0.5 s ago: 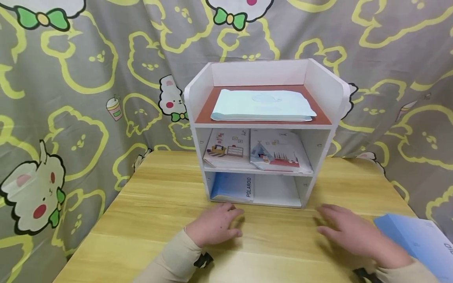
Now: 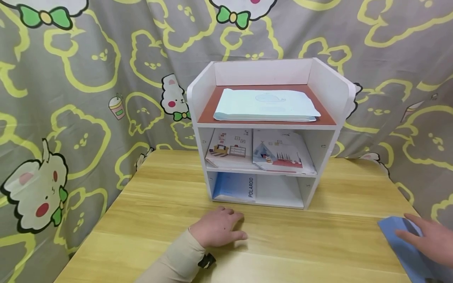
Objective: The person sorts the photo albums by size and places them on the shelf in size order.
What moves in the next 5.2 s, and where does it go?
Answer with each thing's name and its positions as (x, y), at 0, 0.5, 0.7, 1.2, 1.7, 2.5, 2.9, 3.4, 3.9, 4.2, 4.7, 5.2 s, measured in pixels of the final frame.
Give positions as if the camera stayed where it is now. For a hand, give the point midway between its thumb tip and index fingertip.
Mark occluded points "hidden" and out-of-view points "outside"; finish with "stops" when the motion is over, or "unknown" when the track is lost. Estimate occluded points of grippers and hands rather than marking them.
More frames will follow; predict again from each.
blue Polaroid photo album: (417, 252) (403, 251) (387, 250) (360, 247) (323, 248) (279, 243) (275, 243) (275, 241) (281, 239) (283, 240) (281, 219) (285, 200)
left hand: (246, 229) (246, 229) (245, 229) (245, 230) (245, 231) (245, 231) (247, 231) (253, 234) (265, 236) (273, 238) (273, 224) (279, 204)

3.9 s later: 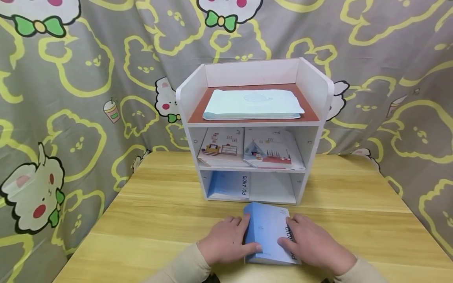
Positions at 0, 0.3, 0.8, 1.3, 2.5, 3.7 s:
blue Polaroid photo album: (270, 233) (271, 233) (269, 212) (273, 194) (275, 191) hidden
left hand: (257, 232) (264, 232) (264, 220) (270, 200) (267, 221) unknown
right hand: (283, 234) (284, 235) (282, 221) (282, 210) (283, 224) unknown

